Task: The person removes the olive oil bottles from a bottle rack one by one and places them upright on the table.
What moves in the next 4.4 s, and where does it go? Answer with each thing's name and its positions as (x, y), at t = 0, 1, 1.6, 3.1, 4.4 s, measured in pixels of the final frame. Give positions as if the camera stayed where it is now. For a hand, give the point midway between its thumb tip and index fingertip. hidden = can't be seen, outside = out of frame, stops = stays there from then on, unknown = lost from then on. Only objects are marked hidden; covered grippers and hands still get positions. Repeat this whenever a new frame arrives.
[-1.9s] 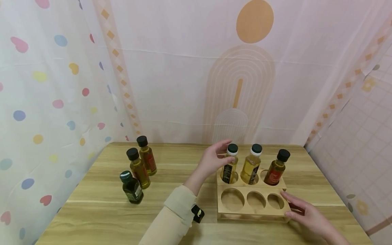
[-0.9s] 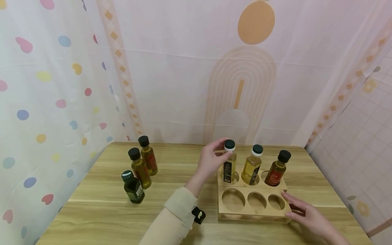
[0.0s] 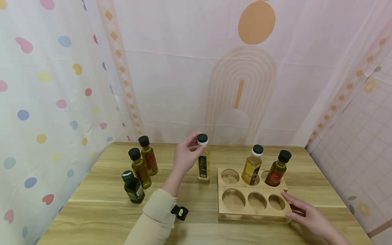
clear olive oil bottle with black label: (203, 159) (170, 157) (167, 155) stops
left hand: (195, 140) (161, 139) (157, 138) (160, 153) (211, 166)

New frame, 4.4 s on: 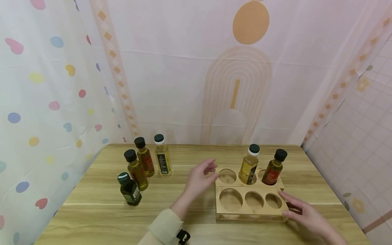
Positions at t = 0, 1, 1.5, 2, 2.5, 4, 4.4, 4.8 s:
clear olive oil bottle with black label: (249, 165) (249, 165) (249, 165) (249, 166) (249, 166) (233, 160) (222, 160) (207, 159)
left hand: (208, 166) (237, 158) (242, 151) (245, 149) (247, 150) (230, 142) (218, 141) (202, 140)

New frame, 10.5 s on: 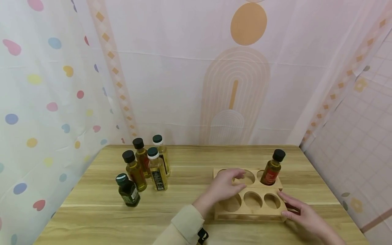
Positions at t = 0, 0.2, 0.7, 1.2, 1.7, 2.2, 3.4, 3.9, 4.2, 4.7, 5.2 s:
olive oil bottle with red label: (272, 169) (272, 169) (272, 169) (272, 169) (272, 169) (273, 169) (272, 166) (264, 168) (252, 170) (233, 169) (206, 171)
left hand: (237, 178) (244, 177) (258, 167) (264, 159) (267, 157) (267, 159) (267, 153) (260, 152) (248, 154) (227, 153) (199, 156)

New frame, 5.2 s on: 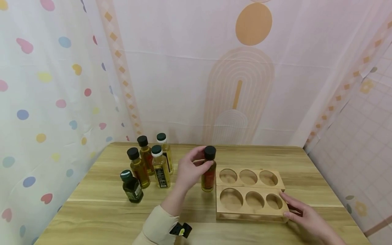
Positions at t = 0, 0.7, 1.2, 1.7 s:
olive oil bottle with red label: (209, 169) (170, 180) (157, 181) (155, 183)
left hand: (202, 155) (160, 163) (147, 165) (145, 167)

